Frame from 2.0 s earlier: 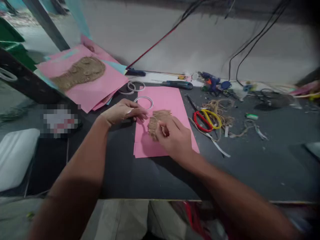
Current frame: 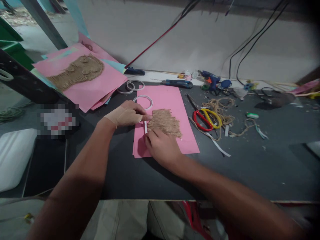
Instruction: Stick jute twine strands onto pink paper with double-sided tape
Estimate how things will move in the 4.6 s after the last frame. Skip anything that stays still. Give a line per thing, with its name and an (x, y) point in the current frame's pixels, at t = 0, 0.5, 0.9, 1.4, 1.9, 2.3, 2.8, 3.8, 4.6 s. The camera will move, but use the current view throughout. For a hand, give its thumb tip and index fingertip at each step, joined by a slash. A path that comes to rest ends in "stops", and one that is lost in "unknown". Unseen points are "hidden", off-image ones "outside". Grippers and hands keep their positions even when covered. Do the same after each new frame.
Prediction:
right hand: (149, 137)/(148, 137) (151, 137)/(148, 138) (150, 137)/(147, 136) (148, 135)/(147, 137) (151, 135)/(148, 138) (152, 135)/(150, 135) (157, 136)/(151, 136) stops

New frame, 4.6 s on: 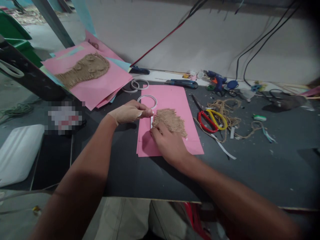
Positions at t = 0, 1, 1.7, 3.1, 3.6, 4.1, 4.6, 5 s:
left hand: (154, 116)/(149, 120) (155, 120)/(154, 120) (156, 119)/(154, 120) (151, 115)/(149, 120) (152, 115)/(147, 119) (154, 117)/(151, 118) (155, 119)/(156, 117) (154, 109)/(152, 115)
right hand: (159, 135)/(154, 133) (157, 133)/(156, 130) (162, 134)/(156, 130) (164, 133)/(158, 130) (164, 133)/(159, 130) (164, 134)/(157, 131) (162, 133)/(157, 130) (152, 130)/(155, 127)

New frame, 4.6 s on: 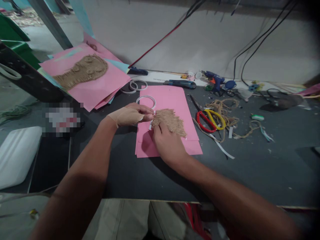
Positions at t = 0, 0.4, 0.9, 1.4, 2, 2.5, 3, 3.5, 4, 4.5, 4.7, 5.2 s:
short white double-sided tape strip: (151, 124) (151, 120) (147, 115) (148, 113) (151, 116) (155, 112) (159, 114) (158, 116) (154, 117) (150, 124) (150, 126) (151, 127)
left hand: (154, 120)/(155, 118) (152, 110)/(151, 115) (124, 76)/(149, 101) (127, 78)/(149, 98) (136, 84)/(150, 104) (137, 87)/(152, 104) (146, 102)/(155, 110) (146, 101)/(153, 112) (147, 103)/(152, 112) (150, 116)/(146, 120) (152, 116)/(150, 119) (154, 119)/(153, 119)
right hand: (161, 133)/(156, 131) (151, 131)/(154, 128) (164, 123)/(159, 118) (159, 131)/(150, 113) (160, 125)/(151, 116) (157, 124)/(154, 126) (167, 118)/(168, 118) (165, 121)/(165, 121) (160, 126)/(159, 125) (152, 134)/(151, 137) (153, 136)/(151, 137) (155, 137)/(152, 137)

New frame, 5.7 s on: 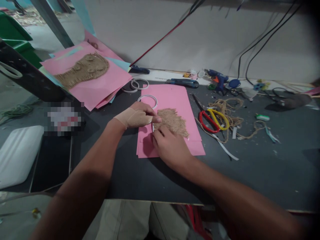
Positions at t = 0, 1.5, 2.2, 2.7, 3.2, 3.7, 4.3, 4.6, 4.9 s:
short white double-sided tape strip: (153, 127) (155, 122) (156, 114) (156, 117) (152, 124) stops
left hand: (157, 120)/(157, 120) (154, 114)/(151, 117) (156, 105)/(151, 112) (155, 105)/(150, 113) (154, 114)/(148, 118) (152, 119)/(152, 116) stops
right hand: (157, 137)/(155, 135) (160, 131)/(159, 130) (165, 121)/(166, 117) (160, 128)/(157, 120) (159, 134)/(155, 134) (154, 137)/(154, 139) stops

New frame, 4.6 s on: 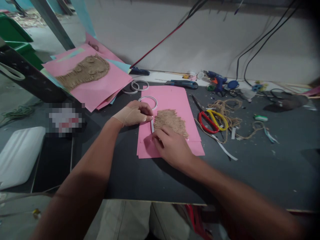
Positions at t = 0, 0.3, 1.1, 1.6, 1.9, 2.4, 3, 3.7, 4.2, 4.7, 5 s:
right hand: (156, 137)/(153, 138) (155, 137)/(155, 138) (157, 136)/(154, 135) (154, 136)/(155, 138) (156, 137)/(156, 139) (157, 137)/(158, 139) (160, 136)/(159, 135) (160, 135)/(158, 134) (160, 136)/(157, 134) (157, 133)/(157, 124) (159, 133)/(150, 115)

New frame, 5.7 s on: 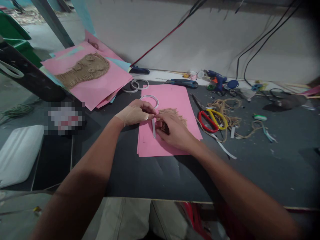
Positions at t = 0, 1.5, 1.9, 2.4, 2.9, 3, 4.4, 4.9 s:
right hand: (159, 129)/(153, 122) (166, 129)/(159, 127) (167, 131)/(162, 130) (164, 132)/(163, 131) (163, 133)/(162, 132) (163, 133)/(162, 132) (158, 135)/(158, 132) (157, 136)/(157, 129)

